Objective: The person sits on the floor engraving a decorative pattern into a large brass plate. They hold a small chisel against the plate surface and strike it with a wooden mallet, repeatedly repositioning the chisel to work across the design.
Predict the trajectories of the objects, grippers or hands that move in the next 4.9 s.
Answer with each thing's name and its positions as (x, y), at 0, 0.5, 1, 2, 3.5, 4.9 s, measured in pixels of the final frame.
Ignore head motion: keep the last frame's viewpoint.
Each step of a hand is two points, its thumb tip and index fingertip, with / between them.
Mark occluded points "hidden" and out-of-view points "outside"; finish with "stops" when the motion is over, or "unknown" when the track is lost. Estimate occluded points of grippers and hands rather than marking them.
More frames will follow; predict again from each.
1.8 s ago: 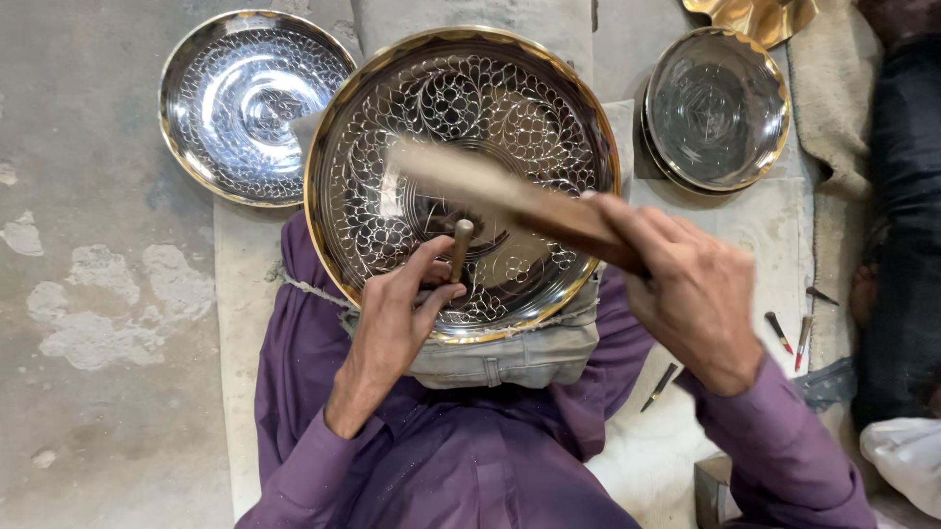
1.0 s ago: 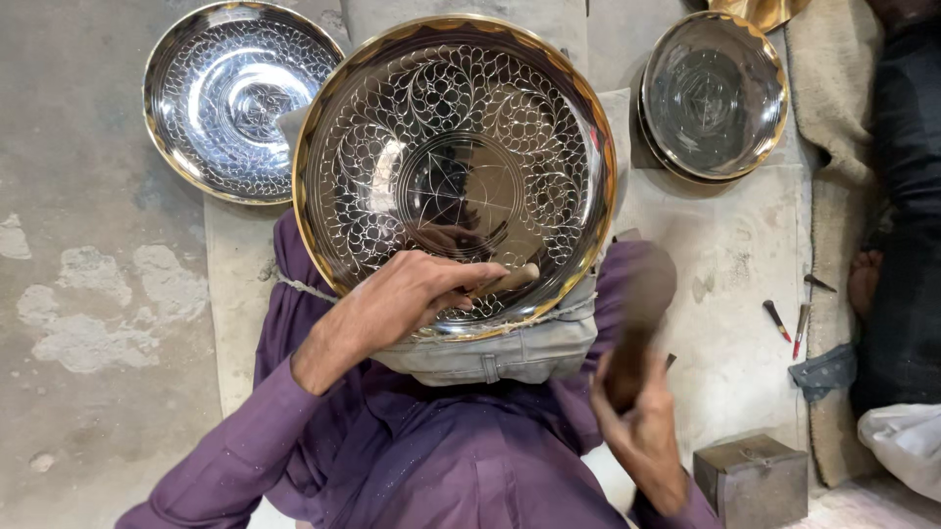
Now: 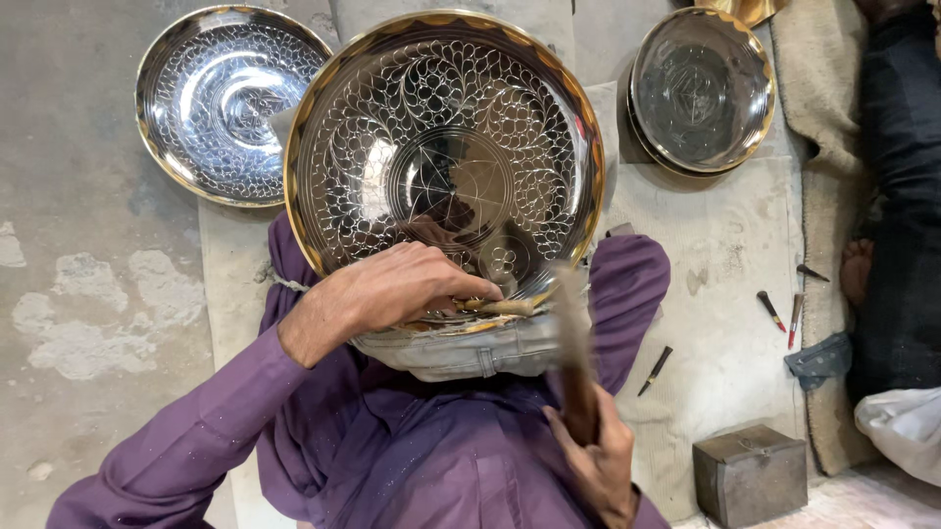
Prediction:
wooden mallet stick: (575, 357) (623, 318) (659, 334) (611, 256) (485, 202) (623, 329)
small engraving chisel: (497, 307) (490, 259) (508, 291) (456, 241) (433, 249) (501, 283)
left hand: (445, 301)/(498, 288) (464, 291)/(492, 241) (469, 300)/(513, 277) (447, 277)/(448, 227) (449, 275)/(423, 230) (456, 301)/(500, 263)
right hand: (545, 419)/(574, 387) (582, 393)/(632, 354) (586, 376)/(620, 349) (594, 298)/(602, 222) (601, 219)/(545, 178) (582, 385)/(611, 347)

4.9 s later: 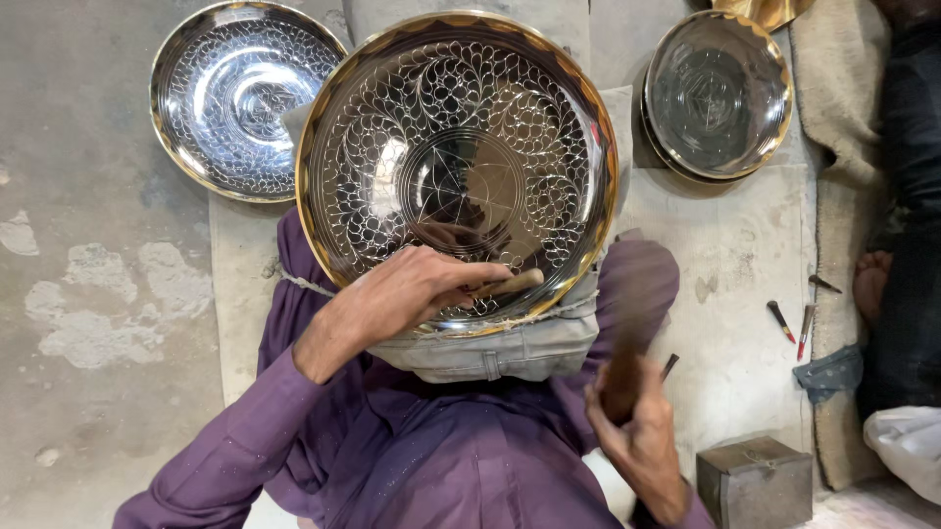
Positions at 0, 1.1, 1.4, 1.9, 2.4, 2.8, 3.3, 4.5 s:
wooden mallet stick: (629, 335) (599, 346) (677, 311) (633, 315) (652, 314) (571, 225) (525, 182) (504, 193)
small engraving chisel: (507, 285) (486, 247) (491, 242) (512, 278) (512, 272) (486, 243) (458, 231) (432, 248)
left hand: (462, 301)/(507, 265) (461, 278)/(492, 238) (470, 281)/(494, 226) (470, 288)/(513, 263) (477, 282)/(513, 253) (466, 276)/(479, 224) (453, 267)/(446, 219) (452, 266)/(419, 229)
right hand: (586, 389)/(616, 352) (569, 416)/(604, 378) (596, 379)/(633, 338) (612, 357)/(635, 336) (610, 349)/(636, 328) (633, 295)/(644, 252) (624, 213)/(603, 174) (592, 180)/(525, 149)

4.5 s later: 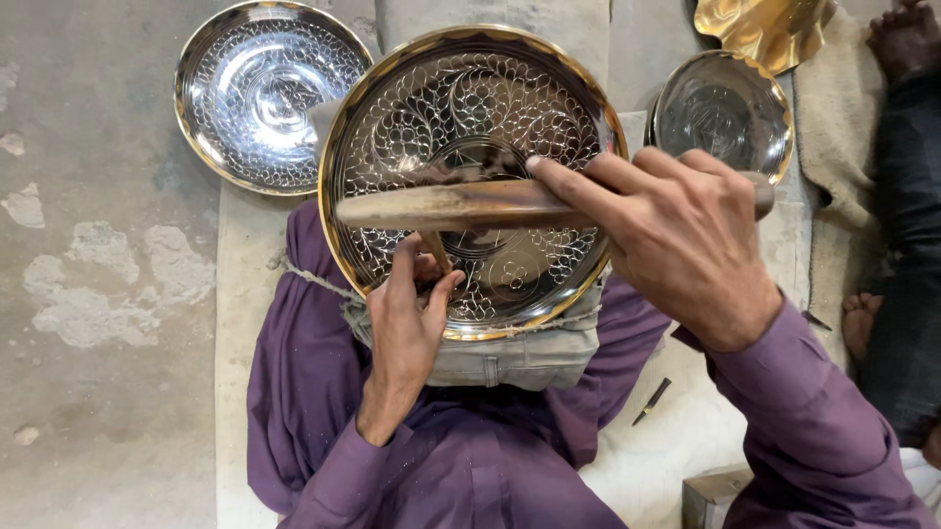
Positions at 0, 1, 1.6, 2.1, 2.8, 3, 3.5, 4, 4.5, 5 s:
wooden mallet stick: (515, 204) (558, 233) (686, 292) (621, 339) (624, 333) (626, 307) (589, 317) (620, 263) (545, 201) (555, 205)
small engraving chisel: (437, 254) (493, 253) (511, 277) (510, 286) (514, 259) (520, 266) (521, 282) (512, 262) (467, 238) (444, 241)
left hand: (455, 274)/(426, 235) (473, 286)/(485, 235) (476, 297)/(513, 256) (469, 305)/(507, 265) (482, 290)/(516, 252) (483, 285)/(521, 248) (485, 283)/(530, 263) (474, 280)/(508, 240) (463, 270)/(457, 224) (462, 271)/(440, 230)
right hand: (600, 199)/(539, 163) (655, 289)/(628, 229) (617, 359)/(645, 322) (589, 399)/(609, 358) (595, 395)/(634, 358) (601, 372)/(633, 332) (603, 370)/(622, 340) (639, 335)/(663, 292) (641, 241)/(617, 187) (653, 223)/(598, 177)

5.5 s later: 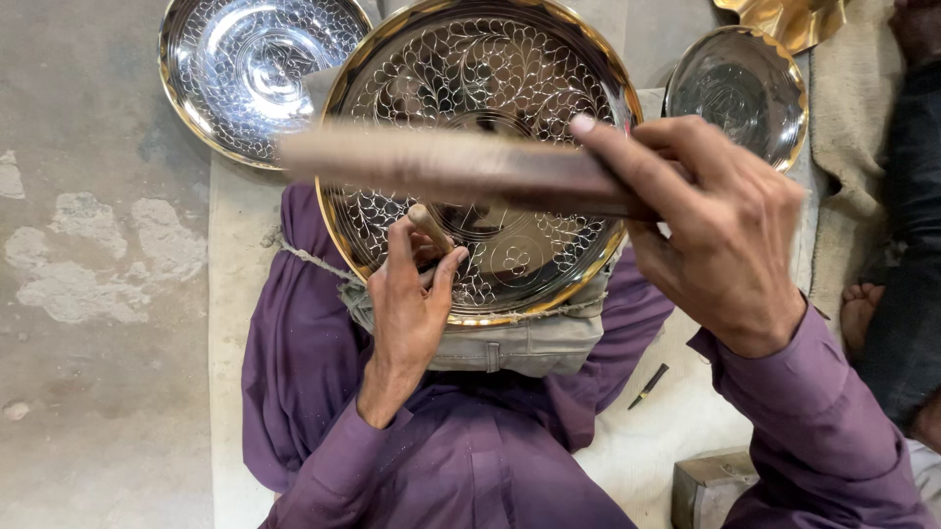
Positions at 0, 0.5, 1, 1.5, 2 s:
wooden mallet stick: (493, 172) (508, 168) (557, 164) (592, 191) (661, 248)
small engraving chisel: (432, 231) (447, 222) (474, 216) (501, 226) (510, 241)
left hand: (461, 249)/(431, 227) (469, 251)/(446, 210) (475, 256)/(472, 205) (481, 263)/(497, 208) (482, 273)/(510, 221)
right hand: (614, 175)/(589, 123) (631, 174)/(589, 120) (661, 189)/(638, 141) (666, 253)/(664, 193) (643, 284)/(658, 246)

